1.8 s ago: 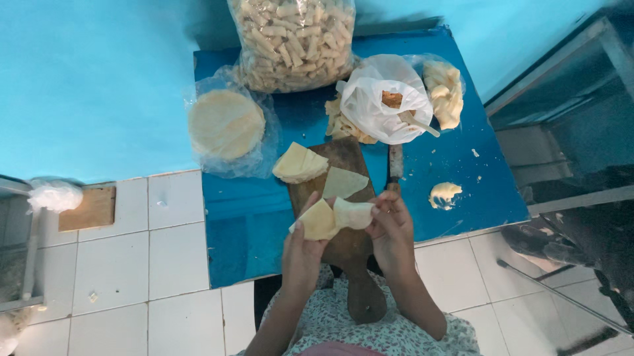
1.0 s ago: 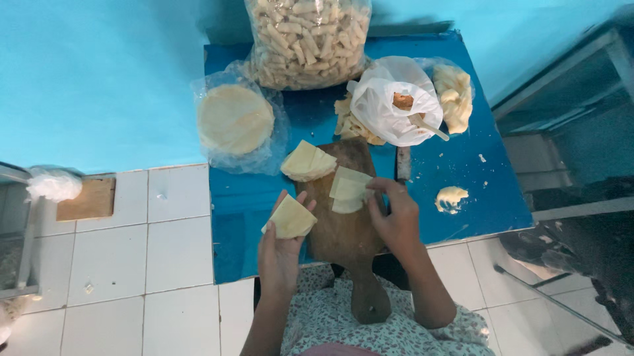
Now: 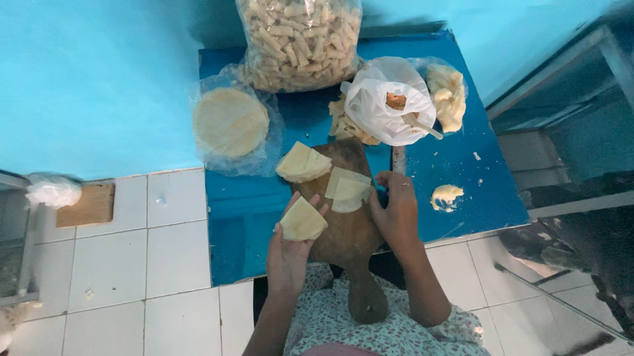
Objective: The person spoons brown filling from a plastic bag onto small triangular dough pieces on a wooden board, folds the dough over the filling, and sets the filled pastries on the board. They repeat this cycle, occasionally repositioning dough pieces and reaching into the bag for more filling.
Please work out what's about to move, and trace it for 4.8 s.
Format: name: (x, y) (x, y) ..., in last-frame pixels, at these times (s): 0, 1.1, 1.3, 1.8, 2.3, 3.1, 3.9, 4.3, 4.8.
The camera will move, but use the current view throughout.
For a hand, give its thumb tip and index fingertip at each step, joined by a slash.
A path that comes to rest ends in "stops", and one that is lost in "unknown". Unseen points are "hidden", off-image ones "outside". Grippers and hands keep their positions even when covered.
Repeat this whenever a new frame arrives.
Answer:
thin stack of triangular dough wrappers: (302, 221) (343, 227) (342, 227) (303, 227) (287, 226) (335, 229) (323, 224) (298, 226) (300, 227)
triangular dough wrapper: hidden hidden hidden (388, 212) (352, 208) (359, 201) stops
triangular dough wrapper: hidden hidden hidden hidden hidden hidden (387, 220) (368, 217) (370, 219)
left hand: (275, 221)/(298, 194) (338, 247)/(336, 202) (327, 233)/(341, 206) (272, 222)/(296, 199) (257, 223)/(278, 199) (315, 228)/(333, 203) (293, 225)/(307, 198) (266, 230)/(278, 197) (269, 230)/(280, 199)
right hand: (370, 192)/(377, 178) (342, 247)/(354, 226) (347, 242)/(359, 221) (406, 207)/(418, 197) (364, 219)/(370, 200) (342, 252)/(352, 230) (407, 217)/(415, 204) (367, 235)/(366, 229) (350, 247)/(354, 232)

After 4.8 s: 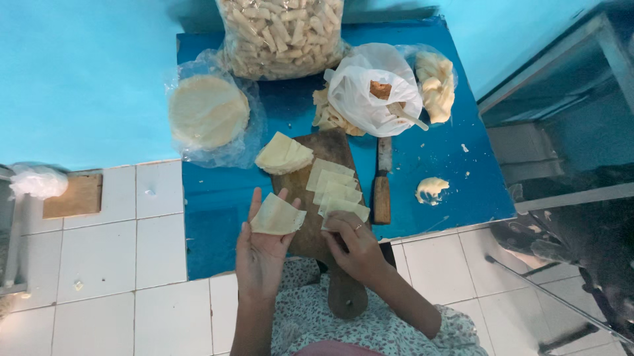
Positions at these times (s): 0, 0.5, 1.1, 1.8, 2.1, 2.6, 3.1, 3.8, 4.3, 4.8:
thin stack of triangular dough wrappers: (276, 217) (273, 218) (266, 220) (347, 228) (349, 221) stops
left hand: (245, 220)/(260, 189) (241, 222)/(258, 191) (235, 226)/(253, 193) (336, 241)/(332, 206) (336, 231)/(326, 196) (329, 225)/(320, 205) (325, 225)/(317, 206) (337, 237)/(336, 223) stops
right hand: (328, 237)/(332, 223) (344, 205)/(347, 189) (339, 194)/(333, 180) (355, 232)/(366, 214) (356, 225)/(365, 211) (420, 212)/(421, 196) (439, 211)/(425, 192) (363, 222)/(339, 201) (370, 207)/(348, 190) (366, 201)/(341, 190)

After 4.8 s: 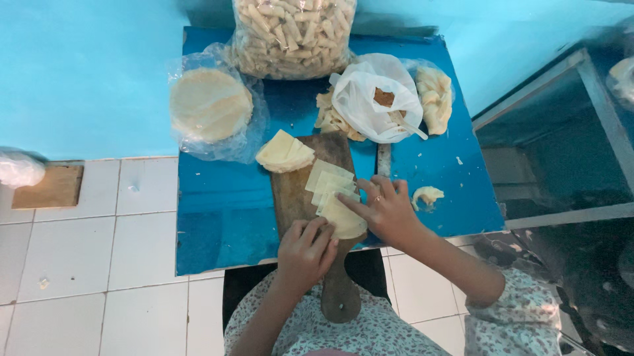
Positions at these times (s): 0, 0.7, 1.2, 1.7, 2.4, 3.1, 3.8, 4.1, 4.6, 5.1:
small white plastic spoon: (407, 126) (407, 126) (407, 126) (407, 126) (407, 126) (407, 126) (407, 126) (401, 116) (403, 112) (410, 116)
left hand: (334, 241)/(332, 226) (334, 238)/(333, 224) (334, 238)/(333, 224) (327, 232)/(324, 212) (330, 215)/(323, 197) (329, 214)/(323, 197) (327, 210)/(323, 194) (325, 207)/(321, 181) (321, 220)/(312, 205) (325, 228)/(322, 219)
right hand: (361, 207)/(337, 194) (354, 207)/(332, 195) (351, 199)/(327, 183) (360, 198)/(330, 184) (352, 181)/(329, 166) (346, 174)/(317, 157) (375, 153)/(363, 135) (401, 116)/(423, 100) (407, 108)/(419, 84) (433, 110)/(451, 94)

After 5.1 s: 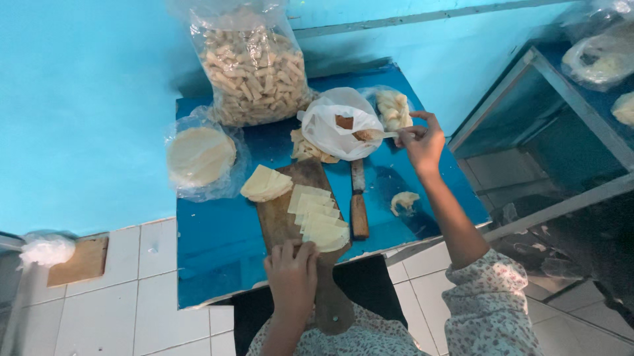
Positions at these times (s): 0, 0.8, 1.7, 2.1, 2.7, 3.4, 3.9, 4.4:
small white plastic spoon: (376, 134) (357, 194) (339, 240) (342, 239) (341, 241) (374, 138) stops
left hand: (315, 255)/(310, 247) (308, 264)/(312, 246) (316, 256)/(316, 250) (318, 256)/(317, 247) (319, 257)/(318, 248) (319, 259)/(319, 248) (324, 255)/(325, 242) (326, 252)/(327, 235)
right hand: (398, 125)/(410, 107) (385, 185)/(390, 166) (375, 237)/(379, 220) (376, 236)/(383, 221) (376, 240)/(380, 230) (384, 141)/(392, 114) (351, 246)/(354, 217) (353, 243)/(356, 210)

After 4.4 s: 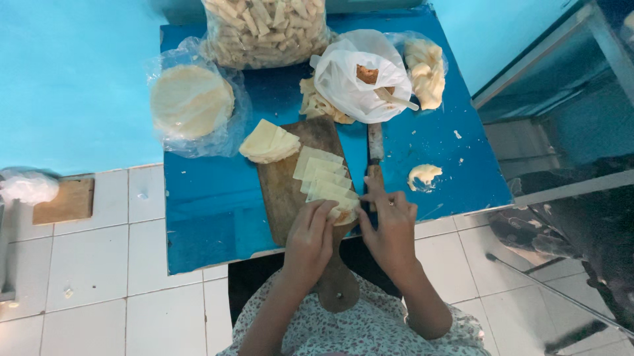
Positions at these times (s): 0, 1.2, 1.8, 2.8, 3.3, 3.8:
left hand: (329, 220)/(333, 203) (332, 224)/(332, 212) (333, 222)/(331, 207) (334, 224)/(334, 215) stops
right hand: (358, 212)/(367, 178) (346, 224)/(359, 200) (343, 224)/(350, 208) (347, 221)/(351, 201) (347, 213)/(345, 190) (345, 217)/(342, 198)

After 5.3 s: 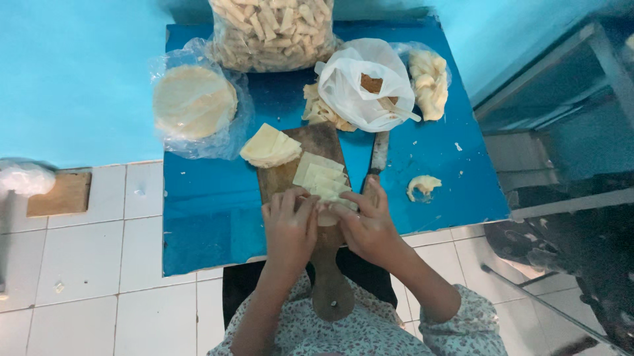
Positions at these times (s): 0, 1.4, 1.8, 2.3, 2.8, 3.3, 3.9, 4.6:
small white plastic spoon: (400, 110) (400, 110) (400, 110) (395, 96) (401, 98) (379, 145) (337, 209) (394, 98)
left hand: (316, 209)/(316, 200) (298, 183)/(279, 158) (305, 186)/(287, 161) (304, 187)/(289, 165) (317, 219)/(304, 198) (314, 220)/(300, 209) (309, 218)/(306, 215) (311, 216)/(306, 202)

